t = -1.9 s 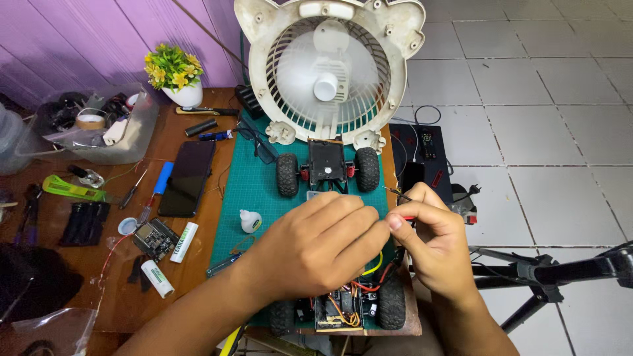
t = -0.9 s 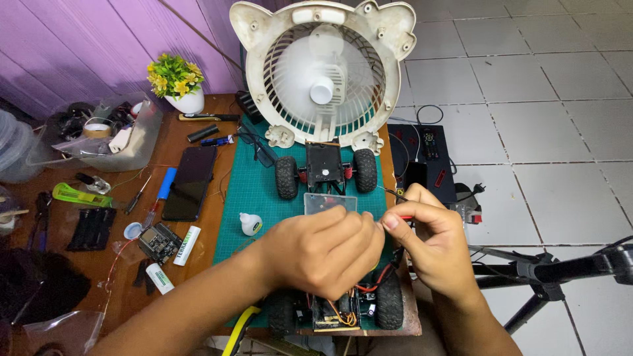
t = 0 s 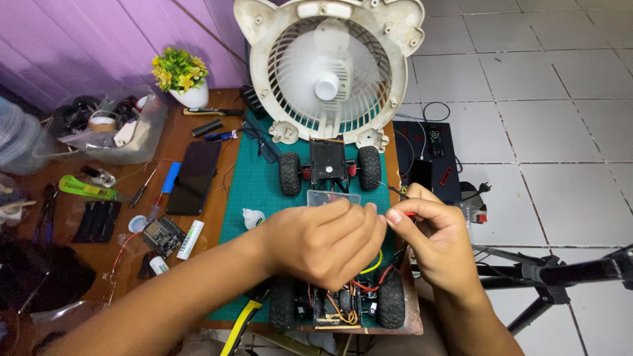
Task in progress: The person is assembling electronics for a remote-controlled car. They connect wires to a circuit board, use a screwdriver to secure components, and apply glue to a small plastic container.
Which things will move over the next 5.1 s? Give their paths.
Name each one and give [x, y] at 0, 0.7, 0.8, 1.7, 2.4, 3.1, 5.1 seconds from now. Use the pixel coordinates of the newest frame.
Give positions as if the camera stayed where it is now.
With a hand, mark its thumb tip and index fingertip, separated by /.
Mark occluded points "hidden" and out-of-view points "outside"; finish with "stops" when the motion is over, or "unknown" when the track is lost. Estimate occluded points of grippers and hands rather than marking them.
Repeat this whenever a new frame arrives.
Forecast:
red wire: [408, 215] [409, 218] [409, 218] [414, 214] [419, 213] [407, 200] hidden
left hand: [366, 236]/[372, 217] [370, 243]/[374, 228] [365, 241]/[368, 224] [374, 234]/[381, 219] [349, 232]/[347, 223] [252, 249]/[253, 232] [148, 214]/[144, 218]
right hand: [387, 218]/[386, 219] [387, 221]/[387, 219] [387, 221]/[387, 221] [395, 215]/[392, 216] [399, 213]/[397, 210] [396, 206]/[398, 204] unknown

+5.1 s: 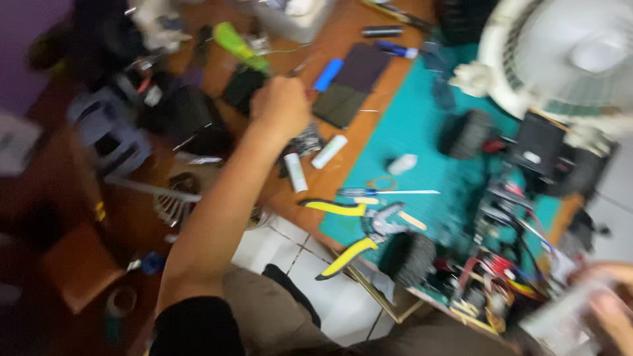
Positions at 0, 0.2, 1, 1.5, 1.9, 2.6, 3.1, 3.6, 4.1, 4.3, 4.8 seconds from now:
small clear plastic container: hidden [515, 295] [379, 271] [344, 248] [342, 230] [339, 236] [338, 237] [338, 238] [341, 238] [342, 239] [345, 243]
red-handled screwdriver: hidden hidden [355, 228] [304, 208] [255, 242] [298, 230] [305, 218] [304, 217] hidden hidden hidden
left hand: [305, 102]/[297, 103] [287, 103]/[275, 109] [340, 294]/[334, 254] [310, 257]/[308, 221] [252, 252]/[248, 248] [299, 249]/[270, 248] [304, 242]/[276, 244] [295, 245]/[275, 247] [306, 257]/[303, 255] [312, 256]/[316, 249] [313, 249]/[316, 233]

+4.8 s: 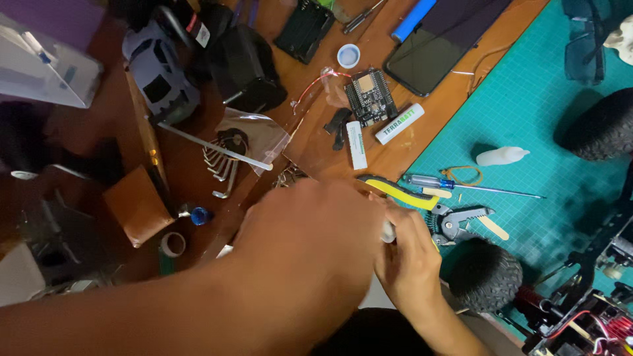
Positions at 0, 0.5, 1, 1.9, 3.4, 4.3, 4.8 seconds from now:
left hand: [349, 256]/[356, 235] [341, 260]/[338, 253] [335, 258]/[328, 254] [349, 261]/[349, 257] [368, 250]/[364, 241] [335, 267]/[331, 264] [330, 259]/[325, 252]
right hand: [388, 233]/[381, 201] [377, 227]/[380, 203] [375, 225]/[382, 206] [374, 236]/[378, 208] [380, 234]/[384, 212] [381, 231]/[383, 204] [375, 232]/[382, 205]

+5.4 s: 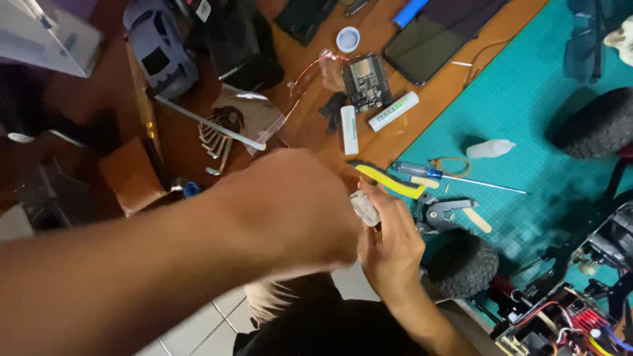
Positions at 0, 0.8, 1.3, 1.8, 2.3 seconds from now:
small clear plastic container: [364, 209] [374, 214] [371, 211] [374, 220] [365, 216]
left hand: [312, 244]/[310, 235] [314, 240]/[312, 239] [331, 257]/[324, 246] [321, 229]/[321, 223] [338, 223]/[330, 211]

